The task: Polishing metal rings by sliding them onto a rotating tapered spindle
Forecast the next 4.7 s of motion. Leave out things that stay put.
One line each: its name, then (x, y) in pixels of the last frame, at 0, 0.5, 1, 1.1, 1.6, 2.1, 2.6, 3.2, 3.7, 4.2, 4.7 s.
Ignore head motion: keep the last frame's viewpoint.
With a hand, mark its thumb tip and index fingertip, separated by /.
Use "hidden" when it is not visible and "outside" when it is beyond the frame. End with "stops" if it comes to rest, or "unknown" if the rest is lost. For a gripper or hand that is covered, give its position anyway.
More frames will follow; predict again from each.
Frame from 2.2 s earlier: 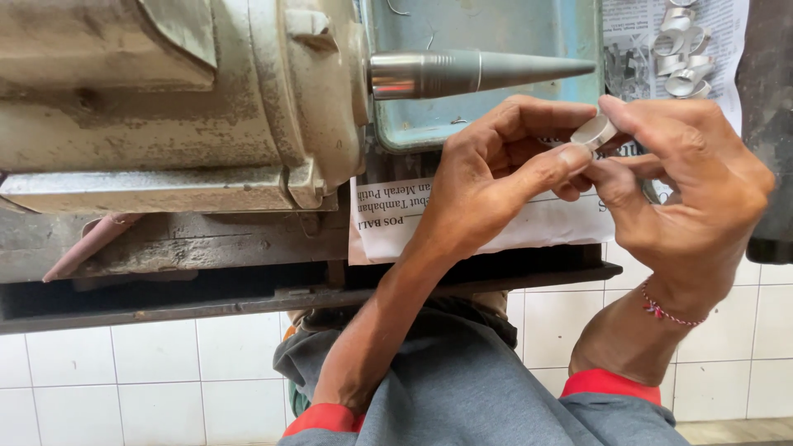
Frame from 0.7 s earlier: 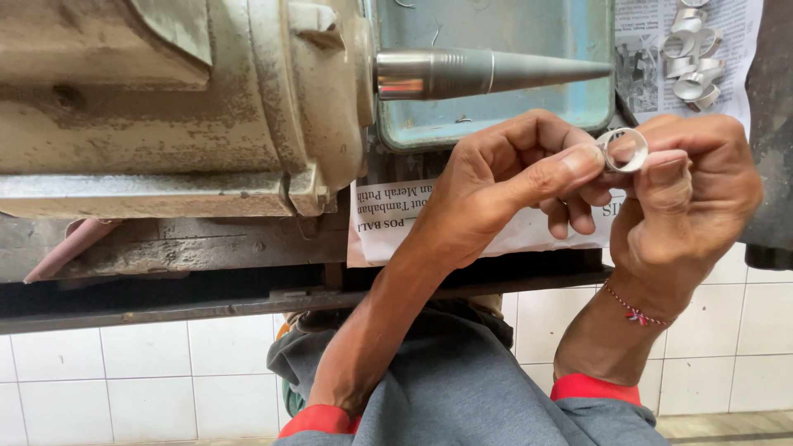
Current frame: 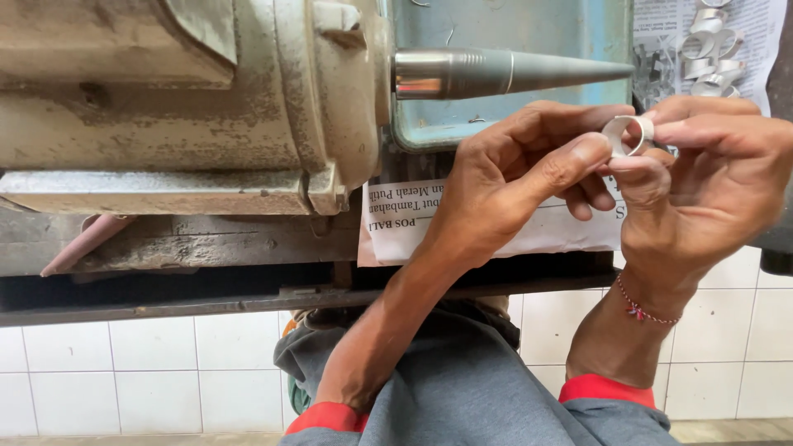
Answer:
silver band ring: (627, 135) (628, 113) (617, 74) (611, 74) (643, 65) (609, 77) (587, 70) (582, 71) stops
light blue plastic tray: (511, 42) (511, 42) (511, 42) (511, 42) (502, 54) (499, 88) stops
left hand: (598, 148)/(622, 118) (596, 138)/(617, 96) (586, 131)/(593, 85) (581, 132)/(586, 96) (518, 172)/(543, 152) (581, 148)/(572, 93) (579, 112)/(573, 51) (571, 108)/(572, 67) (569, 110)/(571, 75) (563, 108)/(572, 84) (562, 108)/(574, 89)
right hand: (629, 157)/(681, 131) (627, 127)/(670, 97) (616, 83)/(655, 50) (609, 83)/(653, 47) (628, 77)/(677, 40) (597, 90)/(653, 46) (596, 81)/(613, 37) (600, 78)/(594, 41) (590, 79)/(602, 42) (585, 82)/(609, 37) (577, 76)/(607, 43)

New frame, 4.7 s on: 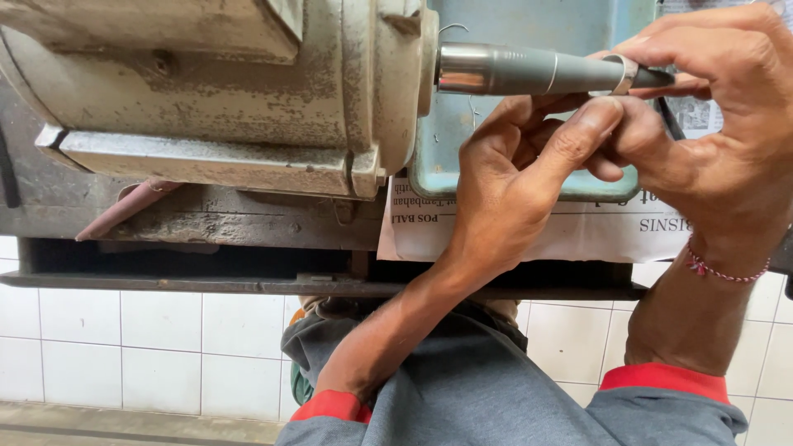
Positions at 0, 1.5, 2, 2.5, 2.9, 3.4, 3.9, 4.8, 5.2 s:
silver band ring: (621, 76) outside hidden hidden hidden hidden hidden hidden hidden
wide patterned silver ring: hidden (743, 109) (743, 109) (743, 109) (738, 107) (721, 134) (683, 140) stops
left hand: (602, 111)/(614, 94) (610, 123)/(624, 108) (611, 138)/(634, 123) (612, 142)/(635, 127) (620, 142)/(642, 128) (636, 158)/(655, 137) (647, 162)/(675, 139) (617, 137)/(652, 124) (623, 145)/(649, 126)
right hand: (616, 83)/(651, 51) outside outside outside (751, 113)/(772, 112) (718, 133)/(749, 153) (682, 143)/(716, 122) (637, 132)/(711, 138) (663, 139)/(709, 131)

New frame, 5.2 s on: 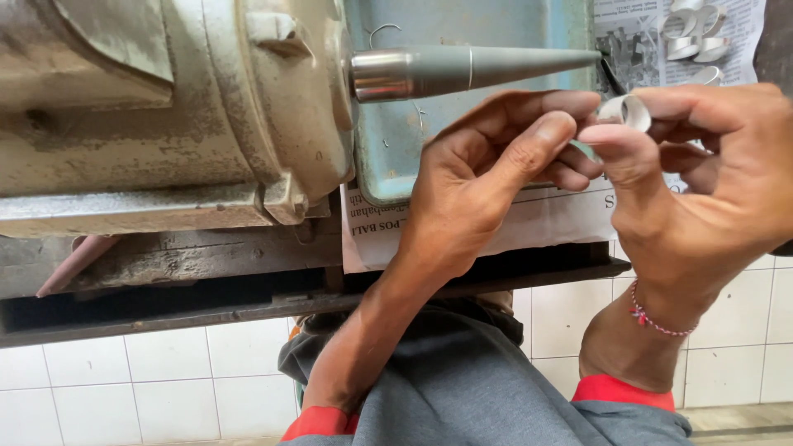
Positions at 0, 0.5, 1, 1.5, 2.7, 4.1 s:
wide patterned silver ring: (624, 115) (699, 96) (715, 111) (691, 115) (639, 121) (649, 98)
left hand: (561, 128)/(587, 104) (562, 135)/(590, 113) (558, 139)/(587, 115) (559, 139)/(587, 118) (596, 151)/(611, 106) (577, 142)/(591, 119)
right hand: (603, 115)/(651, 100) (755, 94)/(680, 79) (759, 115)/(679, 92) (735, 120)/(665, 87) (650, 139)/(649, 94) (639, 110)/(672, 76)

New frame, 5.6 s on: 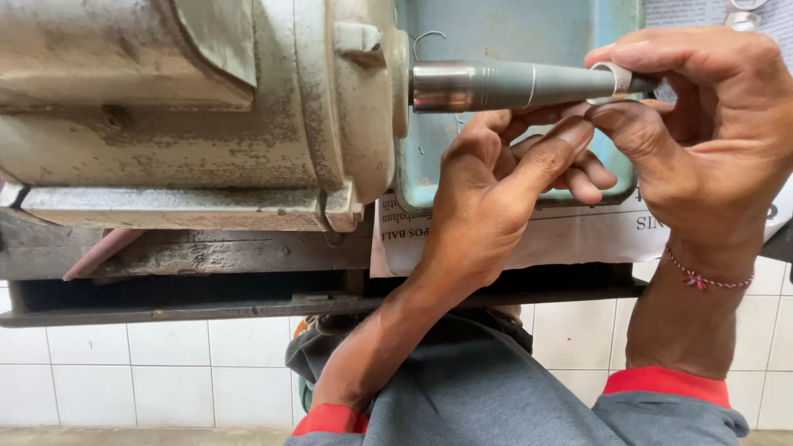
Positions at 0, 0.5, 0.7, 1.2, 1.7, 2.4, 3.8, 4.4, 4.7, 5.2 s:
left hand: (585, 129)/(598, 108) (580, 128)/(598, 107) (578, 128)/(600, 106) (578, 126)/(600, 97) (579, 124)/(601, 92) (581, 126)/(599, 94) (574, 128)/(596, 99) stops

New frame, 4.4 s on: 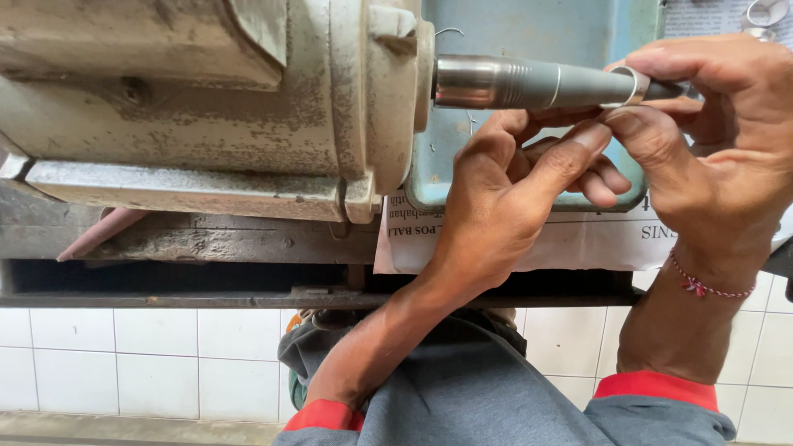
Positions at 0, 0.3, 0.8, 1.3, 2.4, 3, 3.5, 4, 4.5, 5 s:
wide patterned silver ring: (627, 88) (627, 87) (626, 88) (628, 89) outside (792, 147) (783, 144) (761, 134) (711, 104) (643, 89)
right hand: (620, 98)/(667, 65) (623, 99)/(665, 64) (623, 97)/(666, 66) (622, 97)/(663, 66) outside outside/(766, 107) outside/(775, 104) (773, 156)/(770, 91) (703, 114)/(738, 76) (642, 98)/(676, 62)

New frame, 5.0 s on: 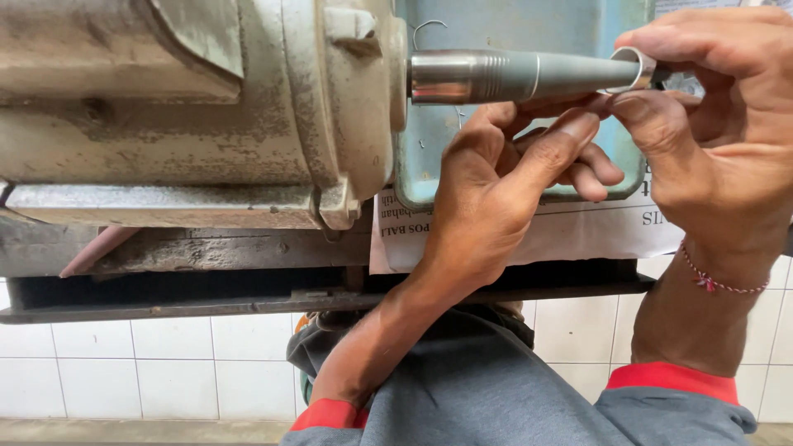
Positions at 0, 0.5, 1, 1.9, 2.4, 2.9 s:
wide patterned silver ring: (629, 72) (615, 71) stops
left hand: (589, 122)/(611, 102) (583, 119)/(603, 104) (584, 118)/(604, 104) (580, 119)/(598, 103) (583, 115)/(601, 81) (578, 118)/(596, 100)
right hand: (628, 82)/(662, 42) (614, 71)/(646, 46) (617, 73)/(644, 44) (618, 77)/(638, 46) (614, 79)/(639, 44) (614, 76)/(633, 39)

